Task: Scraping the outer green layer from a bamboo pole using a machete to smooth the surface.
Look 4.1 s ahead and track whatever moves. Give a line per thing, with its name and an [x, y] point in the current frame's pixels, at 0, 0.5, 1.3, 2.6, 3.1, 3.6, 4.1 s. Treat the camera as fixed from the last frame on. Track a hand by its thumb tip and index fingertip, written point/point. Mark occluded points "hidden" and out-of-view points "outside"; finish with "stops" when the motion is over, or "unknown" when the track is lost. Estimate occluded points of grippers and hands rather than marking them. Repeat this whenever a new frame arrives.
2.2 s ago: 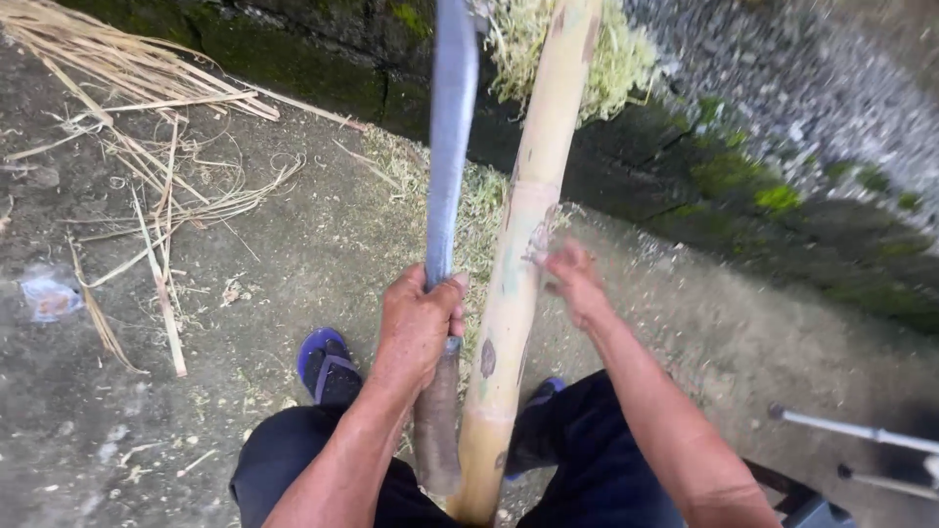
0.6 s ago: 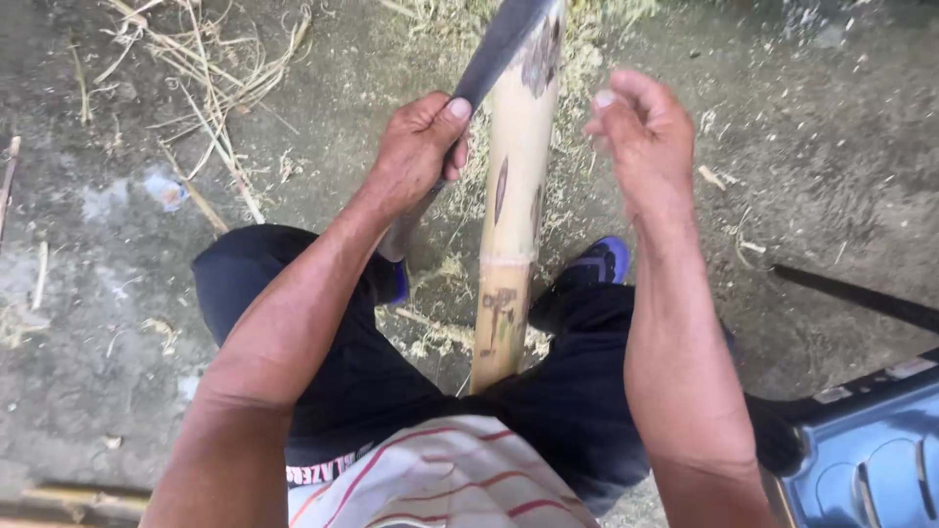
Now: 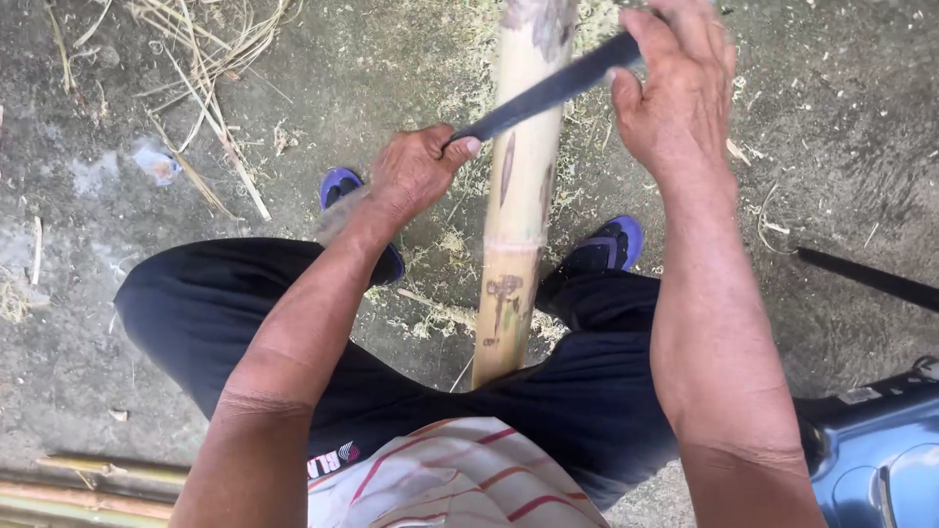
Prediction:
machete with wooden handle: [506, 116] [509, 174] [504, 238] [484, 193] [486, 190] [489, 174] [480, 174]
left hand: [478, 146]/[455, 160] [477, 187]/[469, 201] [482, 245]/[460, 237] [466, 203]/[437, 206] [469, 197]/[447, 198] [469, 185]/[437, 183] [465, 193]/[428, 197]
right hand: [611, 76]/[626, 22] [545, 173]/[575, 143] [550, 234]/[563, 195] [592, 212]/[613, 203] [582, 211]/[599, 196] [572, 180]/[589, 157] [564, 176]/[590, 147]

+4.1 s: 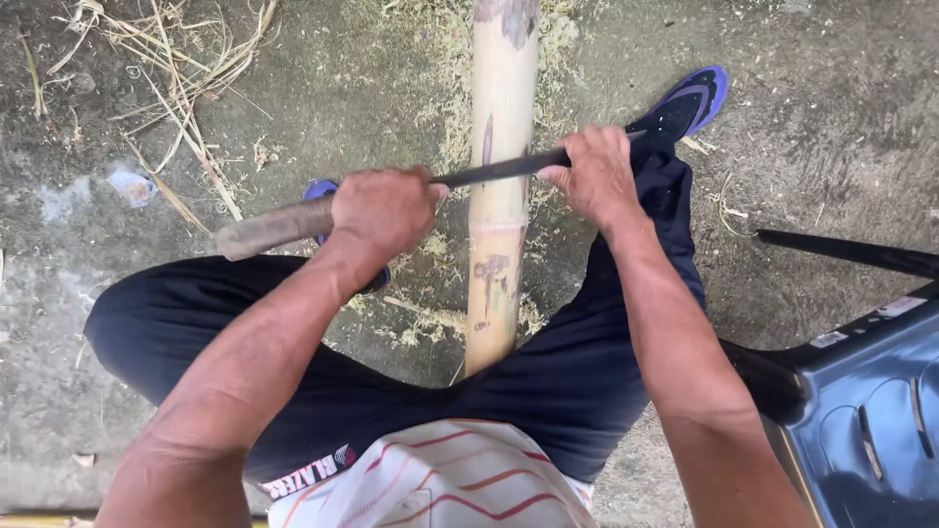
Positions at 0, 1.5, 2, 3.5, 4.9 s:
machete with wooden handle: [458, 179] [479, 205] [474, 219] [456, 193] [490, 195]
left hand: [444, 197]/[408, 205] [452, 217]/[440, 232] [449, 226]/[450, 244] [430, 220]/[425, 218] [446, 256]/[475, 197]
right hand: [539, 176]/[560, 146] [519, 204]/[526, 168] [515, 211]/[525, 184] [532, 154]/[526, 154] [541, 162]/[531, 138]

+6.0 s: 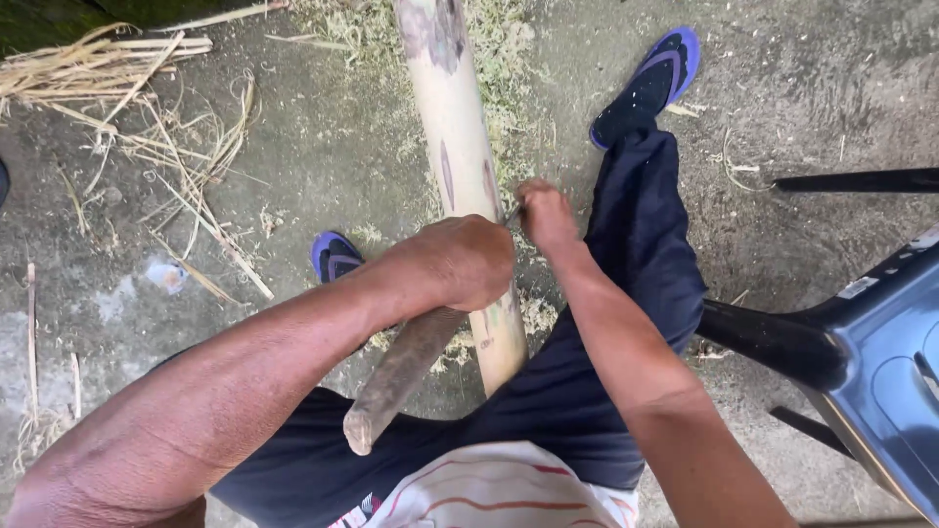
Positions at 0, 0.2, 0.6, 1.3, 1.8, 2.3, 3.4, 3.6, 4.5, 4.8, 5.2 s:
machete with wooden handle: [477, 261] [470, 271] [461, 298] [436, 240] [441, 250] [432, 248] [438, 181] [440, 124] [448, 155] [448, 162] [426, 85]
left hand: [481, 283]/[472, 272] [471, 282]/[466, 280] [420, 329]/[427, 312] [398, 268]/[399, 270] [398, 260]/[394, 262] [404, 272]/[369, 262] [381, 191]/[368, 203] [373, 157]/[375, 140] [425, 176]/[403, 205] [419, 181]/[399, 209] [404, 97]/[383, 126]
right hand: [532, 213]/[519, 206] [534, 203]/[529, 200] [565, 237]/[560, 234] [550, 197]/[551, 185] [570, 192]/[565, 185] [564, 200]/[550, 174] [569, 134]/[552, 115] [572, 64]/[553, 47] [514, 136]/[550, 107] [524, 146]/[553, 113] [506, 62]/[534, 28]

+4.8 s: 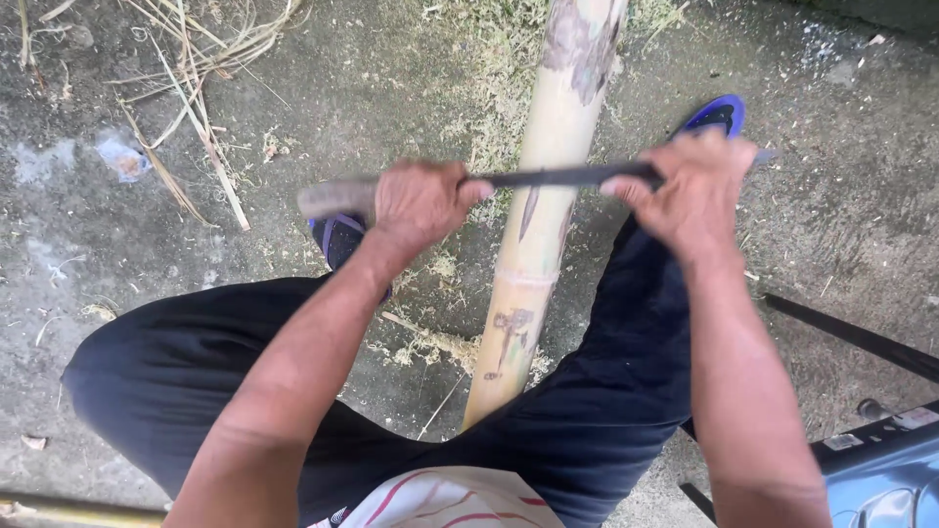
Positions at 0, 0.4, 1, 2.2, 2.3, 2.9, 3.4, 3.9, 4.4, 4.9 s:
machete with wooden handle: [521, 179] [533, 89] [538, 143] [552, 85] [549, 73] [538, 146] [510, 193] [526, 71] [523, 81] [530, 90]
left hand: [490, 191]/[446, 204] [508, 95]/[464, 111] [498, 153]/[462, 169] [501, 96]/[481, 118] [502, 85]/[477, 111] [486, 161]/[468, 173] [466, 204]/[431, 211] [501, 88]/[451, 102] [519, 78]/[474, 86] [521, 90]/[472, 101]
right hand: [606, 195]/[643, 171] [627, 105]/[665, 79] [615, 159]/[656, 133] [614, 83]/[657, 50] [631, 63]/[665, 41] [574, 150]/[616, 116] [572, 206]/[604, 177] [604, 98]/[627, 71] [607, 98]/[631, 67] [608, 102]/[627, 78]

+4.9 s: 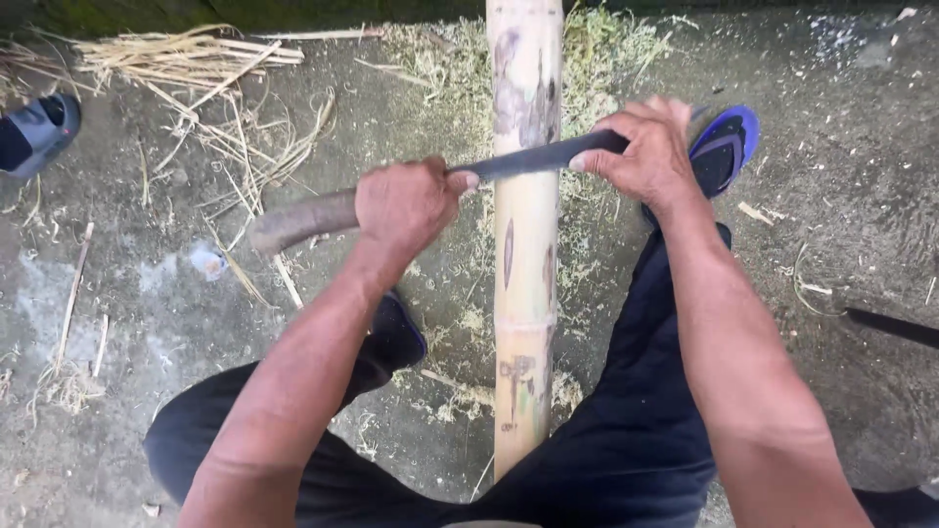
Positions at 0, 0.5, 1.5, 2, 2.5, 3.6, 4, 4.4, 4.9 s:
machete with wooden handle: [491, 169] [499, 277] [480, 278] [488, 163] [487, 250] [482, 253] [479, 192] [477, 296] [470, 175]
left hand: [477, 174]/[439, 188] [489, 287]/[450, 295] [455, 295]/[423, 306] [474, 178]/[436, 187] [465, 259]/[429, 274] [464, 265]/[427, 277] [459, 202]/[426, 220] [455, 303]/[423, 313] [441, 197]/[414, 207]
right hand: [573, 164]/[589, 138] [583, 274]/[605, 234] [573, 272]/[589, 203] [585, 175]/[606, 150] [576, 254]/[600, 229] [567, 262]/[593, 223] [570, 192]/[592, 157] [553, 309]/[579, 268] [555, 168]/[569, 134]

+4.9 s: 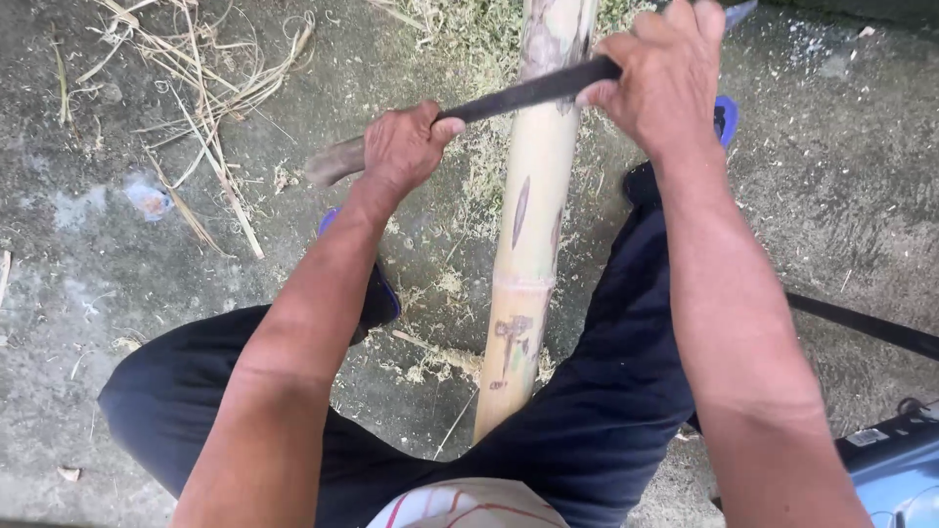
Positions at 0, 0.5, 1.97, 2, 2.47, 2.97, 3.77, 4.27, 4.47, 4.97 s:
machete with wooden handle: [499, 101] [501, 208] [518, 220] [518, 219] [528, 231] [515, 227] [550, 297] [549, 249] [517, 222] [520, 134]
left hand: [466, 124]/[433, 137] [489, 229]/[451, 243] [490, 251]/[474, 255] [489, 251]/[474, 256] [500, 258]/[485, 272] [510, 249]/[503, 273] [555, 329]/[562, 297] [475, 314]/[471, 287] [462, 265]/[450, 232] [438, 130]/[422, 139]
right hand: [587, 98]/[606, 61] [586, 224]/[602, 195] unknown

